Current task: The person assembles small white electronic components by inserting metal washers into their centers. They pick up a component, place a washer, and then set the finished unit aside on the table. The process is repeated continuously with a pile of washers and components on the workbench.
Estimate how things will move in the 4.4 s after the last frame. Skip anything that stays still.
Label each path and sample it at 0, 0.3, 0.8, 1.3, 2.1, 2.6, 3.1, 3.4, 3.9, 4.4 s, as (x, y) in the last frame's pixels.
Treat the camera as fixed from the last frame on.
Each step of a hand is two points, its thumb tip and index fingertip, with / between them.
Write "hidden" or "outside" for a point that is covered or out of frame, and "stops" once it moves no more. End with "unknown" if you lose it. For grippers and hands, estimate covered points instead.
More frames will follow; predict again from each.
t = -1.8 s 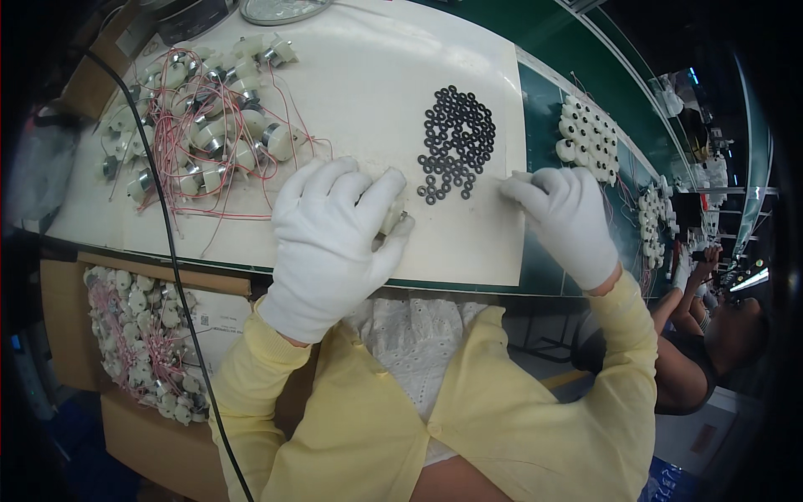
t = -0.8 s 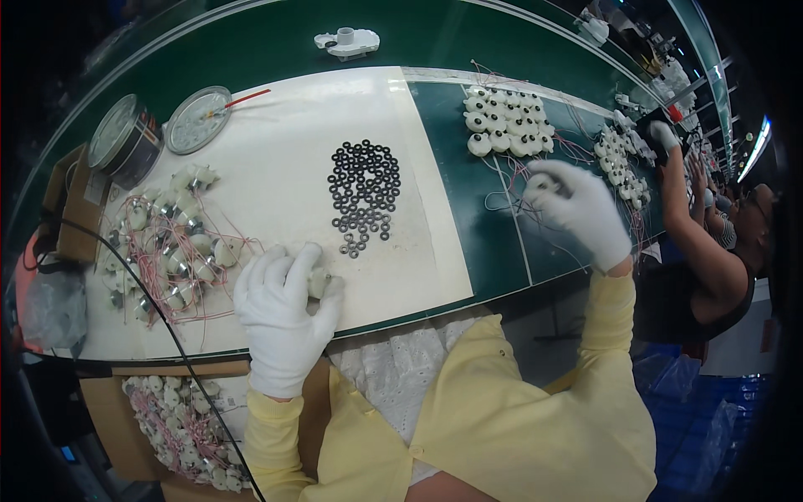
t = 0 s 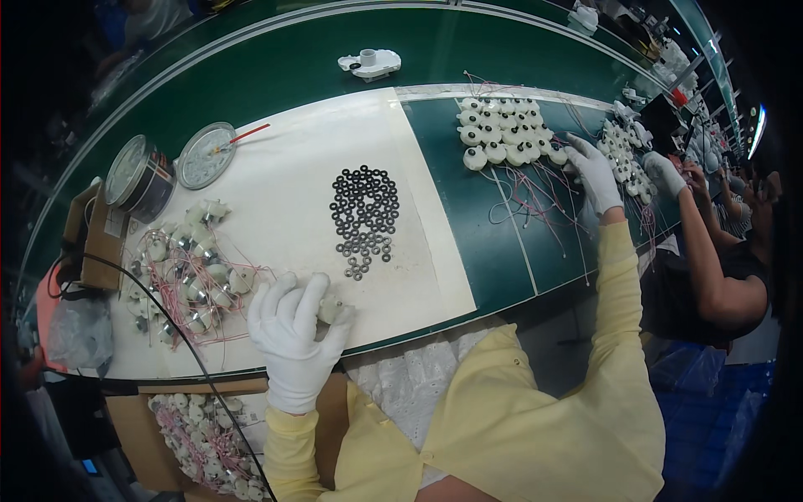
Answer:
white motor with wires: (329, 309) (328, 310) (328, 309) (339, 339) (490, 277) (643, 319) (448, 257) (438, 259) (432, 247) (427, 251)
white motor with wires: (213, 212) (213, 212) (213, 212) (213, 212) hidden hidden (323, 288) (319, 293) (324, 298) (327, 303)
left hand: (341, 310)/(321, 280) (337, 313)/(319, 280) (339, 310)/(320, 281) (350, 332)/(331, 315) (226, 200)/(210, 200) (260, 199)/(249, 205) (324, 280)/(312, 230) (329, 289)/(292, 249) (327, 287)/(299, 255) (337, 289)/(293, 248)
right hand: (566, 148)/(565, 137) (558, 155)/(562, 146) (553, 149)/(560, 141) (609, 163)/(613, 138) (506, 219)/(466, 276) (647, 314)/(612, 316) (451, 265)/(453, 236) (446, 260)/(433, 213) (444, 255)/(427, 205) (438, 257)/(421, 234)

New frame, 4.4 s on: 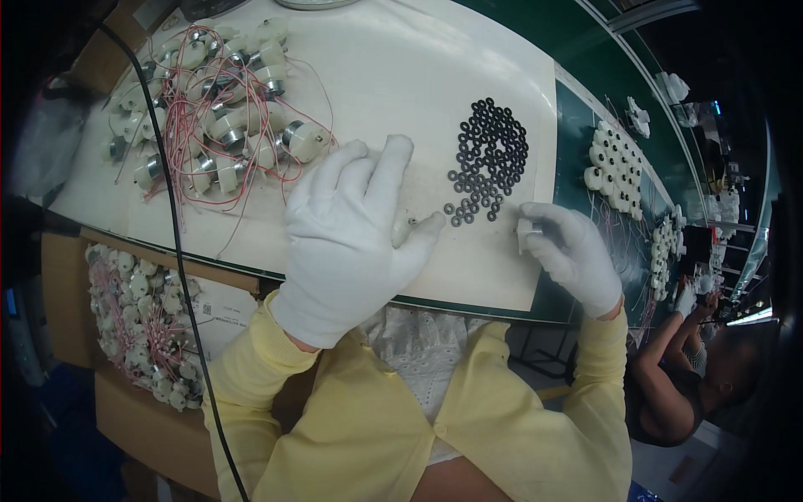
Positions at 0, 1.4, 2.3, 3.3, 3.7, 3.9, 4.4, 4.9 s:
white motor with wires: (529, 235) (546, 237) (599, 201) stops
white motor with wires: (401, 227) (401, 230) (396, 236) (520, 302) (600, 304) (565, 263) (531, 218) (515, 207)
white motor with wires: (305, 141) (305, 141) (305, 141) hidden hidden (378, 207) (375, 214) (382, 218)
black washer: hidden (541, 239) (602, 197) stops
left hand: (417, 216)/(406, 142) (411, 225)/(398, 209) (403, 226)/(395, 217) (354, 144)/(367, 93) (323, 162)/(333, 118) (362, 196)/(374, 169) (384, 208)/(376, 194) (385, 217)/(382, 194)
right hand: (527, 244)/(522, 212) (560, 215)/(561, 207) (582, 242)/(592, 221) (521, 230)/(445, 248) (607, 282)/(551, 255) (551, 251)/(537, 240) (515, 232)/(516, 198) (504, 223)/(508, 190)

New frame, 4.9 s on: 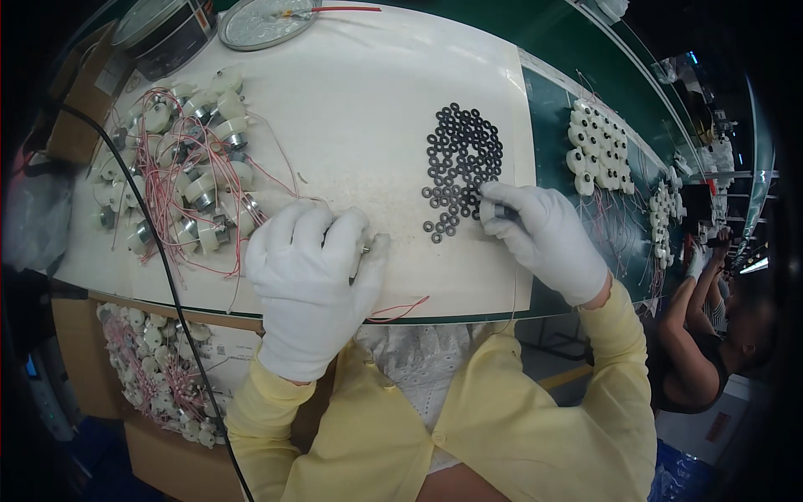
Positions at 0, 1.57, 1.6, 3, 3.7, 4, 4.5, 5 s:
white motor with wires: (494, 211) (571, 217) (582, 214) (599, 196) stops
white motor with wires: (363, 247) (357, 252) (357, 251) (534, 278) (512, 225) (498, 225) (477, 245) (522, 242)
white motor with wires: hidden hidden hidden (226, 79) (352, 193) (362, 194) stops
left hand: (367, 243)/(358, 224) (352, 239)/(349, 222) (351, 239)/(347, 223) (239, 68)/(219, 75) (362, 194)/(340, 177) (369, 195)/(342, 180) (371, 198)/(343, 177) (363, 196)/(341, 176)
right hand: (489, 226)/(487, 193) (542, 223)/(561, 204) (557, 216)/(576, 197) (506, 245)/(501, 238) (509, 205)/(498, 184) (507, 209)/(498, 182) (495, 238)/(502, 211) (526, 218)/(523, 202)

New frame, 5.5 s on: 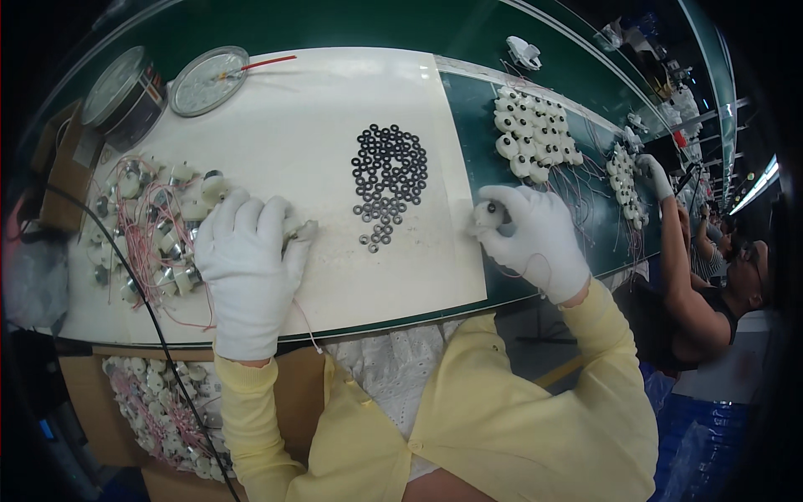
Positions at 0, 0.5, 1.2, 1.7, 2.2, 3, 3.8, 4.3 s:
white motor with wires: (491, 215) (557, 174) stops
white motor with wires: (291, 227) (290, 230) (255, 264) (325, 328) (478, 259) (498, 269) (468, 210) (467, 211)
left hand: (299, 229)/(280, 210) (295, 230)/(280, 208) (272, 252)/(246, 211) (359, 308)/(335, 244) (263, 254)/(223, 191) (186, 202)/(165, 155) (183, 160)/(162, 128) (138, 184)/(130, 167)
right hand: (476, 228)/(491, 195) (549, 191)/(556, 158) (553, 192)/(553, 176) (641, 248)/(652, 222) (510, 239)/(426, 223) (531, 224)/(447, 247) (462, 208)/(459, 195) (463, 211)/(459, 194)

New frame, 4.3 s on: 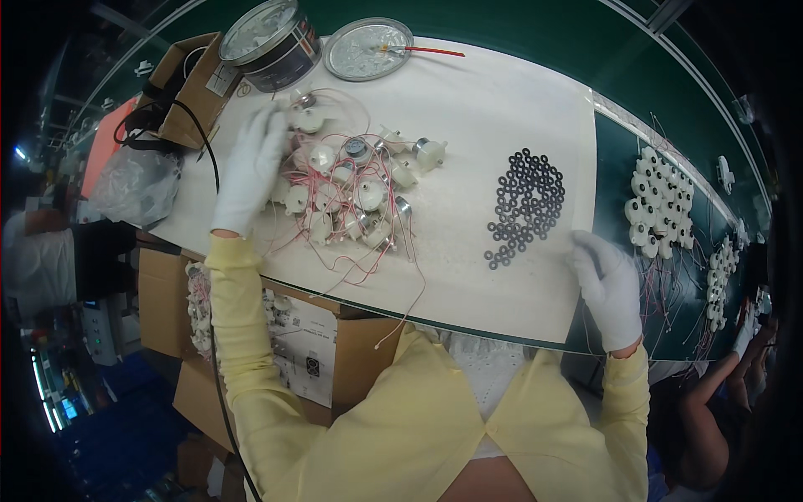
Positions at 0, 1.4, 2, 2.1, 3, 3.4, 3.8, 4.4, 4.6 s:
white motor with wires: (580, 257) (566, 245) (570, 255) (562, 240) (563, 259) (580, 273) (588, 269) (624, 226) (624, 226)
white motor with wires: (429, 153) (463, 268) hidden hidden hidden (449, 274) (441, 266) (472, 295) (495, 307)
black washer: hidden hidden hidden hidden hidden (579, 268) (600, 249) (627, 221) (627, 221)
left hand: (278, 128)/(270, 108) (456, 267)/(458, 236) (461, 271)/(465, 238) (461, 271)/(465, 239) (455, 269)/(465, 235) (449, 268)/(462, 236) (445, 264)/(459, 235) (470, 301)/(486, 257) (497, 317)/(517, 262)
right hand: (576, 256)/(578, 238) (573, 247)/(569, 228) (569, 258)/(572, 240) (563, 248)/(564, 226) (565, 269)/(571, 255) (595, 312)/(582, 291) (585, 273)/(588, 256) (538, 318)/(555, 275) (473, 341)/(489, 298)

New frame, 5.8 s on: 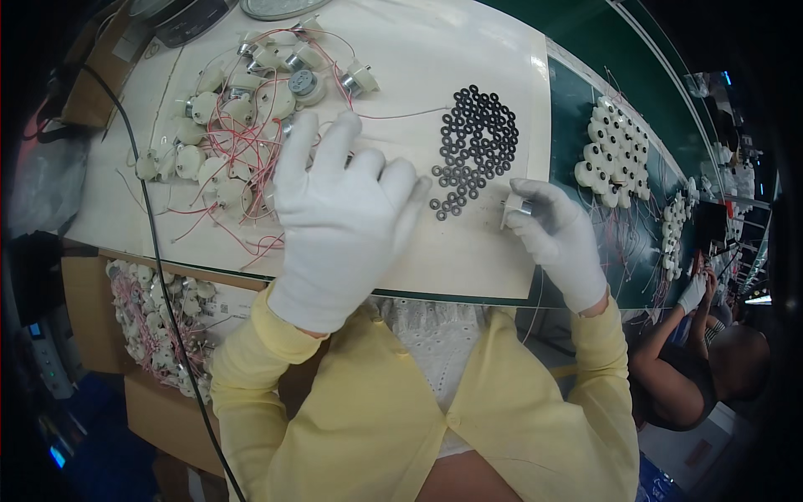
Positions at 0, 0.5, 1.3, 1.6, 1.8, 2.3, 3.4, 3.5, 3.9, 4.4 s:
white motor with wires: (516, 211) (495, 201) (504, 223) (538, 217) (539, 213) (629, 224) (632, 216) stops
white motor with wires: hidden hidden hidden hidden hidden hidden (465, 269) (483, 297) (688, 314) (522, 236)
white motor with wires: (359, 80) (359, 80) (359, 80) (359, 80) (359, 80) (359, 80) (359, 80) (359, 80) (359, 80) (409, 130)
black washer: hidden hidden (493, 223) (543, 211) (541, 208) (634, 220) hidden hidden hidden hidden
left hand: (405, 180)/(395, 166) (397, 228)/(403, 184) (411, 248)/(399, 219) (393, 245)/(401, 217) (387, 242)/(400, 216) (374, 241)/(393, 216) (459, 301)/(459, 233) (481, 321)/(486, 248) (408, 210)/(421, 171) (409, 129)/(397, 118)
right hand: (510, 221)/(509, 186) (485, 217)/(493, 179) (501, 225)/(508, 207) (556, 215)/(560, 196) (537, 222)/(562, 189) (613, 228)/(632, 200) (461, 302)/(480, 276) (442, 319)/(457, 303) (680, 329)/(661, 222) (511, 242)/(515, 213)

